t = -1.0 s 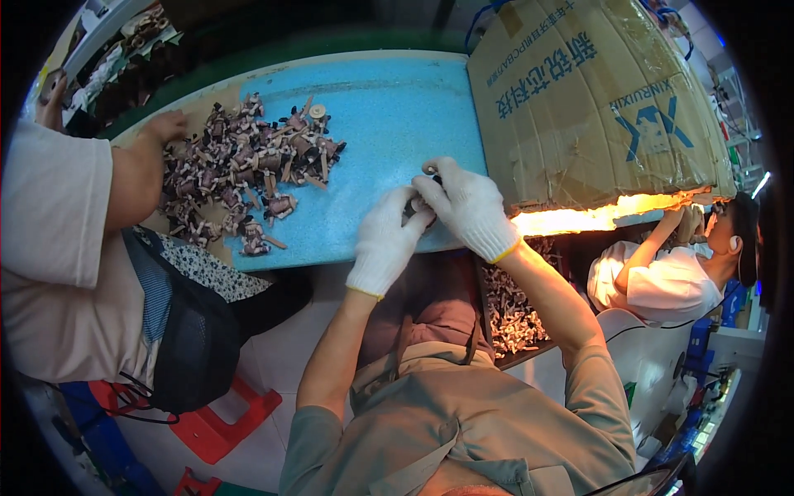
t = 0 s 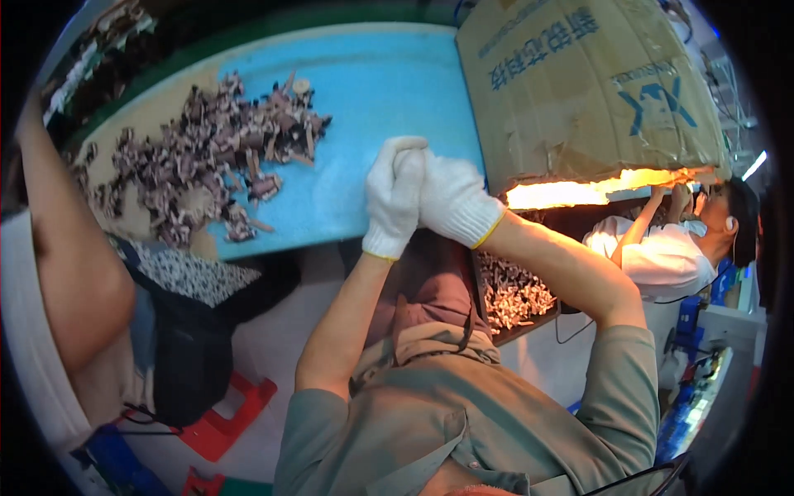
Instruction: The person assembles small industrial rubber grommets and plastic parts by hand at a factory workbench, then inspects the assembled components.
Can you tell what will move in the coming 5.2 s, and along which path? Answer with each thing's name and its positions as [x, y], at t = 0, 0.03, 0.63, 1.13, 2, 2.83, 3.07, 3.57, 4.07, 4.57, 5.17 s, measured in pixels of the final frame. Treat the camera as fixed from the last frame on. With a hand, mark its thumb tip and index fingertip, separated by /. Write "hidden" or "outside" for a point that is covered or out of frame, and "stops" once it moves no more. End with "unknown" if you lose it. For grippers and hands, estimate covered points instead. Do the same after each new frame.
round metal jig with central tube: hidden hidden [417, 174] [408, 182] [385, 190] [405, 178] stops
small plastic figurine part: hidden hidden hidden hidden hidden hidden hidden hidden hidden [519, 278] [428, 239]
left hand: [414, 153]/[418, 143] [410, 152]/[415, 143] [385, 159]/[400, 166] [418, 213]/[419, 190] [381, 195]/[370, 170] [440, 228]/[450, 222] [392, 198]/[395, 186] [384, 149]/[380, 144] [378, 150]/[375, 153] [340, 155]/[337, 149] [416, 254]/[412, 236]
right hand: [412, 189]/[410, 175] [412, 187]/[410, 173] [421, 168]/[417, 145] [430, 177]/[417, 202] [524, 131]/[524, 130] [446, 236]/[445, 225] [423, 155]/[426, 152] [481, 291]/[483, 285] [486, 313]/[491, 305] [518, 288]/[519, 282] [430, 240]/[427, 217]

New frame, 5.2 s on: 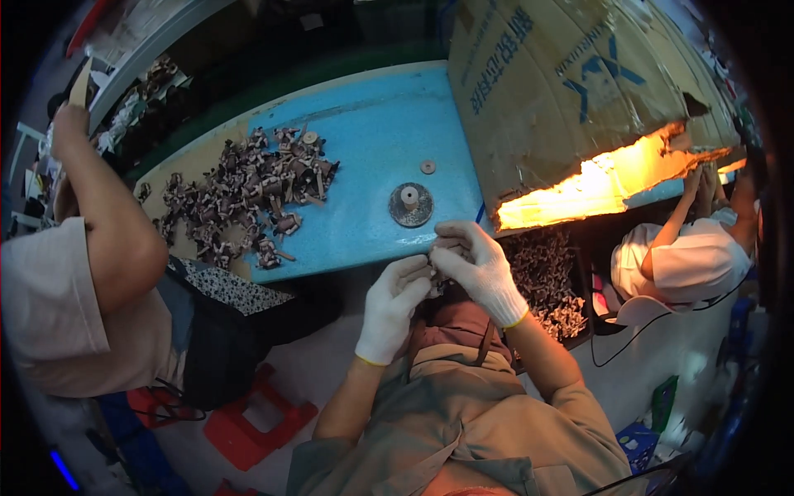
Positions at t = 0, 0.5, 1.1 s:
small plastic figurine part: [437, 263] [450, 190] [407, 195]
left hand: [424, 278]/[424, 261] [414, 220]/[399, 199] [397, 195]/[397, 180]
right hand: [435, 263]/[435, 241] [439, 199]/[449, 178] [414, 201]/[427, 185]

